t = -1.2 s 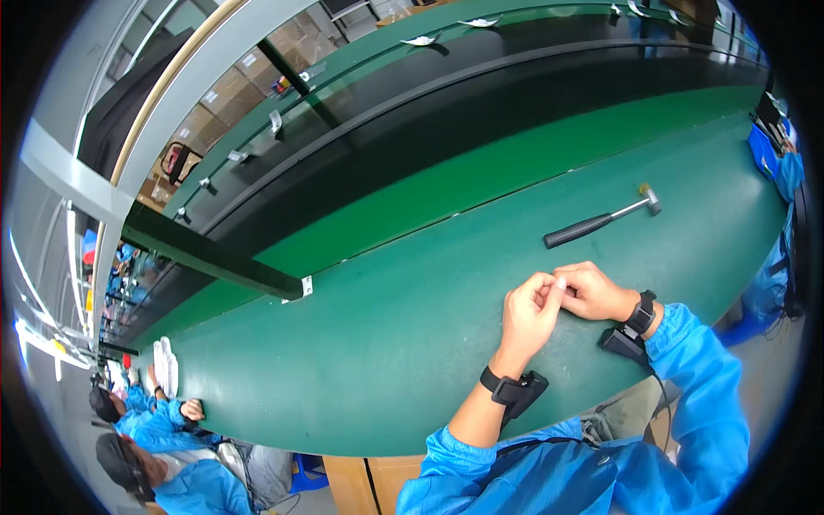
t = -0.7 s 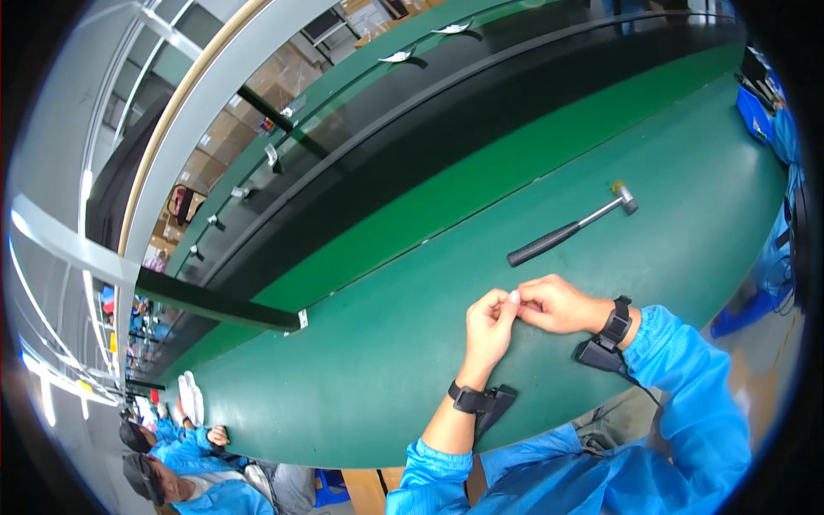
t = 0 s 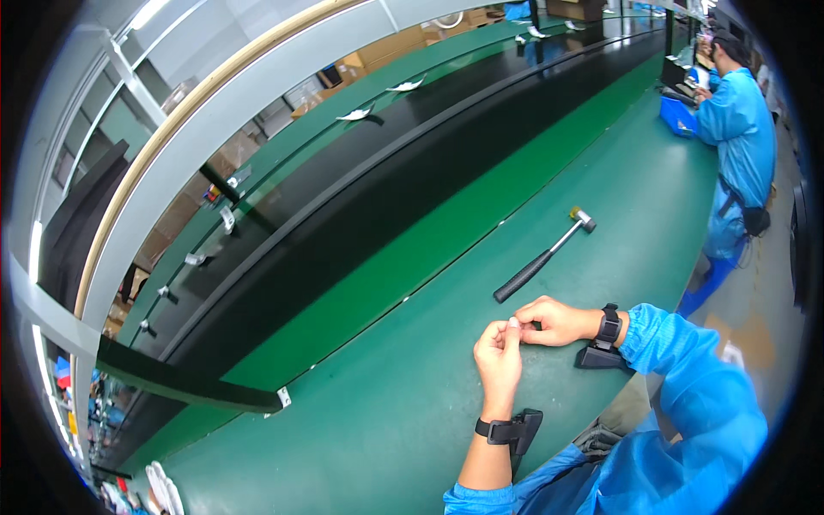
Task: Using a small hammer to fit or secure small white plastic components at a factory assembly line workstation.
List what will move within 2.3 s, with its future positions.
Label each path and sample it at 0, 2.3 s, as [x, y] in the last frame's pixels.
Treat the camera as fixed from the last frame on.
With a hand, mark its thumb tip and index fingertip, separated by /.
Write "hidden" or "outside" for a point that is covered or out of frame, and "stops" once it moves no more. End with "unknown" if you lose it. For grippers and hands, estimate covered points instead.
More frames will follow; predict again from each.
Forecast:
left hand: [515, 318]/[522, 327] [494, 334]/[500, 342]
right hand: [519, 336]/[523, 332] [497, 336]/[497, 334]

